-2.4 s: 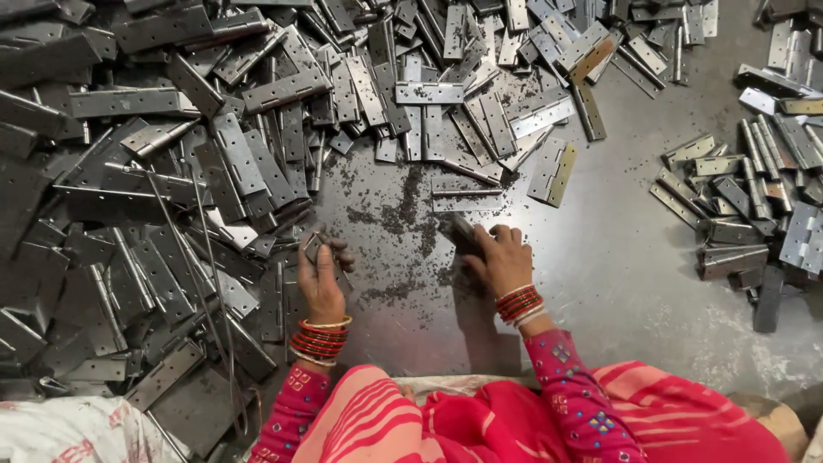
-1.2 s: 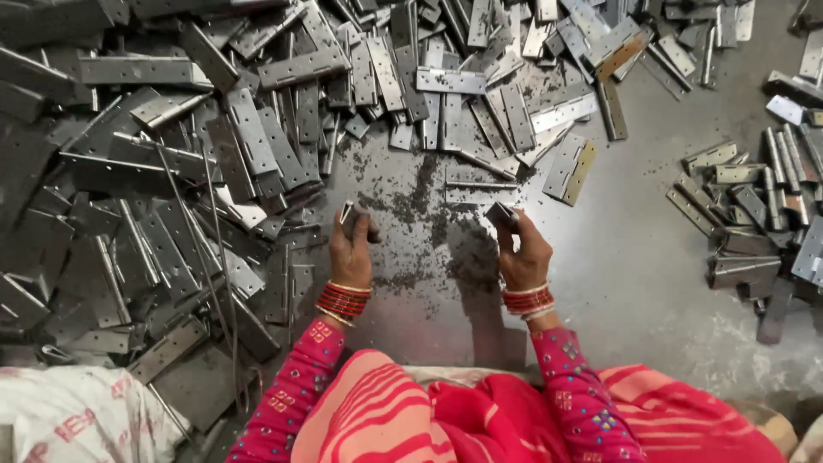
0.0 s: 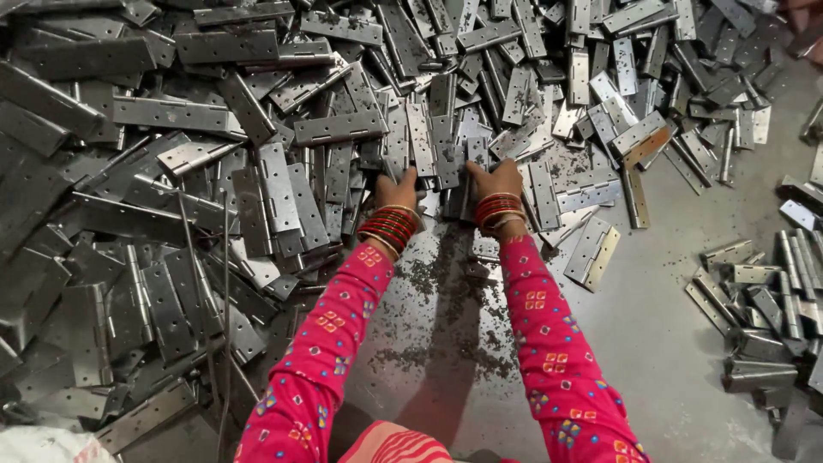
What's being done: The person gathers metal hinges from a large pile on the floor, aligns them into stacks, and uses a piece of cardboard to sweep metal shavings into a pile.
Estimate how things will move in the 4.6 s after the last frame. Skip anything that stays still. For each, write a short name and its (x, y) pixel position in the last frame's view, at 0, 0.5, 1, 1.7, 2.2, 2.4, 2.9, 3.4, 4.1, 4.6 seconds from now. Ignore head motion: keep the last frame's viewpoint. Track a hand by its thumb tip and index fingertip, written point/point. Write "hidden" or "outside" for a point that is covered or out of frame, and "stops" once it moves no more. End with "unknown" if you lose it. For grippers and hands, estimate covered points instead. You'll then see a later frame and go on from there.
bunch of folded steel hinges: (395, 161) (419, 154) (427, 182) (412, 218) (368, 313) (373, 313) (368, 307) (368, 298) (355, 325) (333, 339)
left hand: (414, 166)/(402, 173) (433, 176)/(399, 170) (424, 216)/(415, 200) (405, 230)/(399, 199) (376, 326)/(356, 272) (366, 328)/(362, 296) (362, 322)/(353, 288) (358, 310)/(340, 286) (353, 345)/(331, 296) (345, 354)/(321, 319)
right hand: (468, 163)/(501, 169) (434, 163)/(465, 179) (428, 189)/(434, 189) (405, 235)/(416, 205) (370, 328)/(375, 266) (372, 336)/(368, 280) (387, 328)/(375, 275) (380, 300)/(378, 293) (370, 327)/(362, 301) (330, 378)/(339, 318)

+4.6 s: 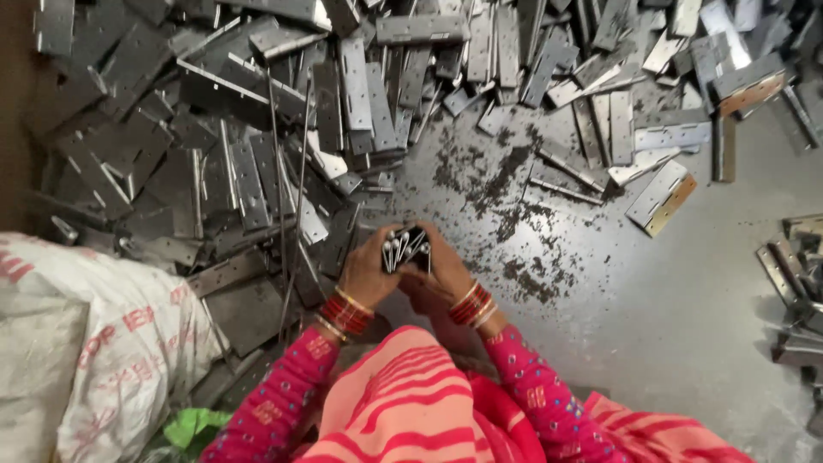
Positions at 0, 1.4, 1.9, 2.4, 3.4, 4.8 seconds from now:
bunch of folded steel hinges: (405, 250) hidden hidden (486, 282) hidden hidden
folded steel hinge: (570, 168) (570, 168) (570, 168) (570, 168) (570, 168) (550, 190)
folded steel hinge: (564, 192) (564, 192) (564, 192) (564, 192) (564, 192) (591, 272)
right hand: (397, 283)/(412, 232) (807, 227)/(801, 262) (717, 175)/(729, 165) (483, 324)/(480, 313) (671, 269)/(688, 269) (624, 279)/(631, 277)

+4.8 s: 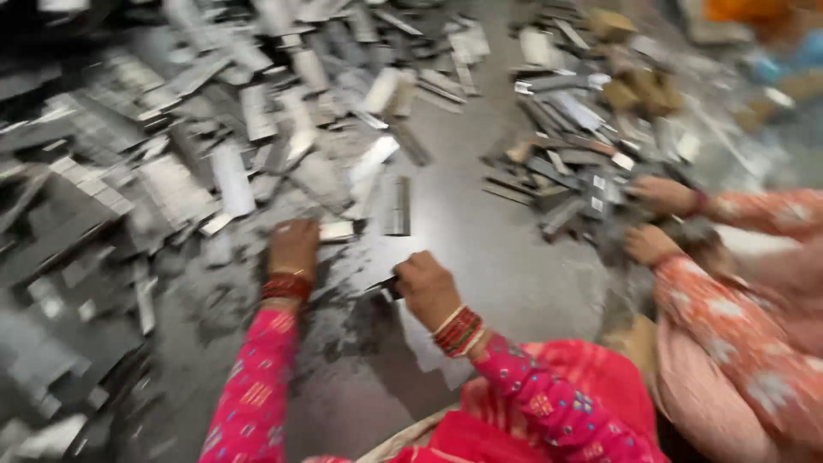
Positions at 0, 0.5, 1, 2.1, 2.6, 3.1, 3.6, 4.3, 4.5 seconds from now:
stack of steel hinges: hidden hidden hidden (357, 246) (358, 269) (353, 298) (352, 293) (294, 303) (291, 305)
open hinge with rusty leaf: (397, 206) (397, 206) (397, 206) (397, 206) (397, 206) (424, 183) (393, 196) hidden hidden
folded steel hinge: (383, 287) hidden hidden (445, 240) hidden hidden hidden hidden hidden
gray steel hinge: hidden hidden hidden (363, 154) (363, 154) (363, 154) (363, 154) (350, 137) (355, 135)

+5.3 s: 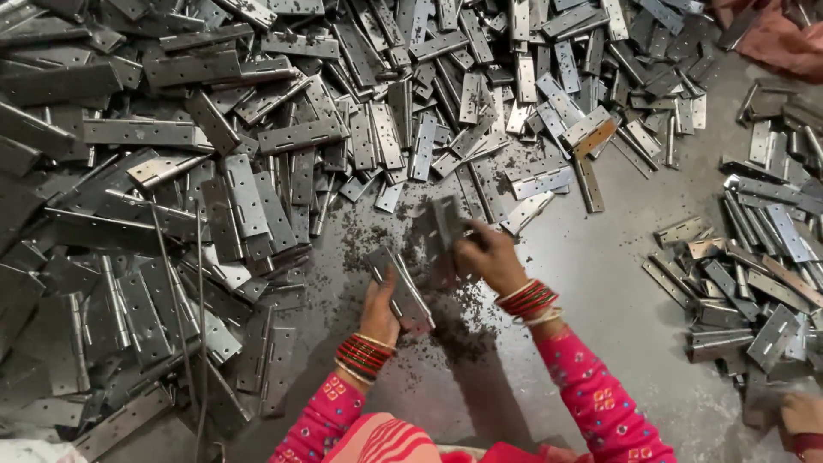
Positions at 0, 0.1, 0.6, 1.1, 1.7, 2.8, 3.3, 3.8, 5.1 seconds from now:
stack of steel hinges: (401, 291) (396, 280) (389, 289) (386, 302) (381, 299) (385, 304) (384, 299) (377, 310) (362, 314)
dark steel hinge: (478, 193) (478, 193) (483, 182) (495, 201) (450, 226) hidden hidden hidden hidden
bluish open steel hinge: (543, 183) (543, 183) (543, 183) (543, 183) (543, 183) (543, 160) hidden hidden hidden
left hand: (393, 267)/(404, 265) (389, 266)/(399, 262) (383, 273)/(390, 269) (383, 277)/(396, 273) (385, 270)/(388, 273) (383, 283)/(392, 277) (369, 281)/(387, 276) (377, 292)/(383, 281) (361, 295)/(367, 282)
right hand: (458, 246)/(457, 229) (416, 278)/(420, 262) (477, 203)/(499, 193) (508, 187)/(511, 183) (486, 226)/(483, 221) (537, 153)/(545, 145) (411, 326)/(417, 312) (527, 187)/(555, 190) (552, 160)/(558, 158)

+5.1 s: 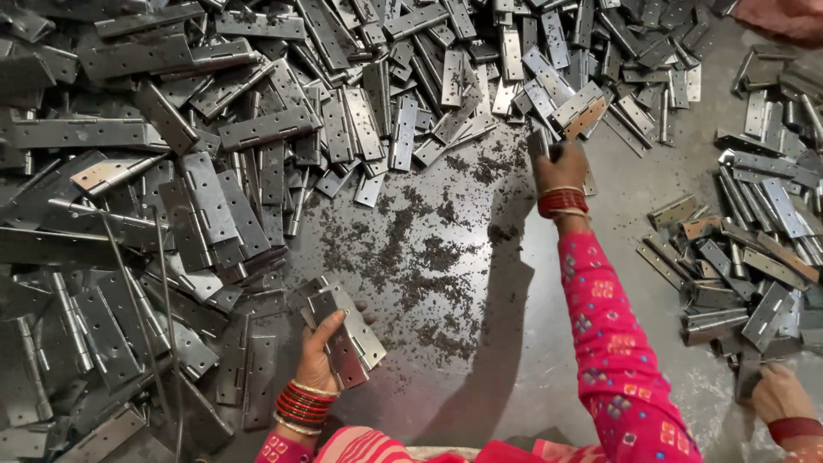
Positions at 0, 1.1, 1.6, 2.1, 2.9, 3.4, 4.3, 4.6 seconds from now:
stack of steel hinges: (342, 333) (312, 353) (290, 359) (303, 370) (303, 396) (287, 397) (246, 418) (270, 413)
narrow folded steel hinge: (540, 152) (348, 230) (378, 302) (435, 241) (422, 298) (411, 327) (384, 281) (373, 366)
dark metal shavings: (414, 251) (402, 280) (413, 280) (412, 296) (388, 329) (375, 326) (369, 331) (386, 320)
left hand: (339, 314)/(347, 298) (306, 334)/(314, 320) (282, 342)/(292, 323) (295, 351)/(305, 338) (296, 376)/(303, 360) (275, 379)/(283, 365) (240, 401)/(249, 384) (264, 392)/(273, 376)
right hand: (542, 156)/(547, 154) (363, 230)/(353, 221) (406, 284)/(390, 276) (452, 237)/(449, 230) (431, 304)/(437, 298) (409, 335)/(420, 325) (378, 286)/(396, 288) (399, 371)/(388, 359)

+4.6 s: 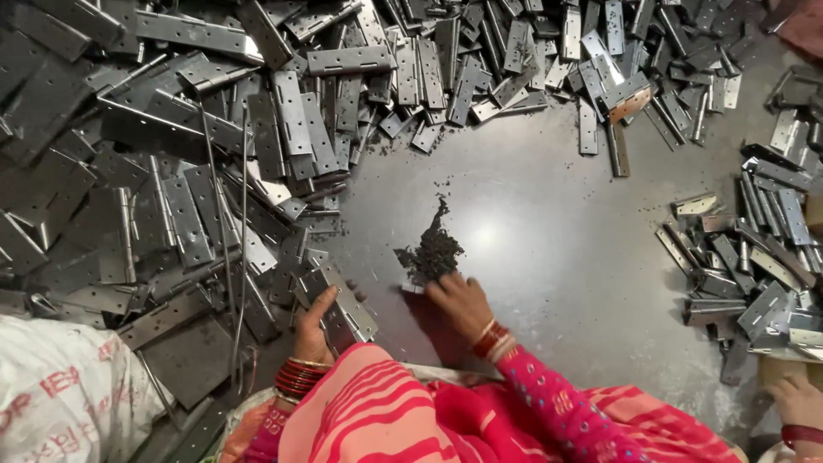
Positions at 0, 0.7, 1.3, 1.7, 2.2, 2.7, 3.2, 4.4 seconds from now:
stack of steel hinges: (336, 309) (370, 298) (644, 265) hidden hidden hidden hidden hidden
narrow folded steel hinge: (418, 291) (379, 274) hidden hidden hidden hidden hidden hidden
brown cardboard piece: hidden hidden hidden hidden outside outside (200, 282) (497, 229)
long folded steel hinge: hidden hidden hidden hidden (312, 293) (312, 293) hidden (319, 266)
left hand: (333, 289)/(339, 279) (393, 295)/(380, 279) (513, 344)/(511, 299) (456, 331)/(451, 295) (282, 328)/(258, 316) outside (272, 320)/(271, 304) (340, 282)/(318, 276)
right hand: (441, 299)/(433, 286) (776, 393)/(770, 393) (785, 395)/(783, 394) (712, 254)/(714, 254) (469, 261)/(474, 242) (464, 268)/(466, 252) (446, 270)/(435, 261) (518, 253)/(532, 245)

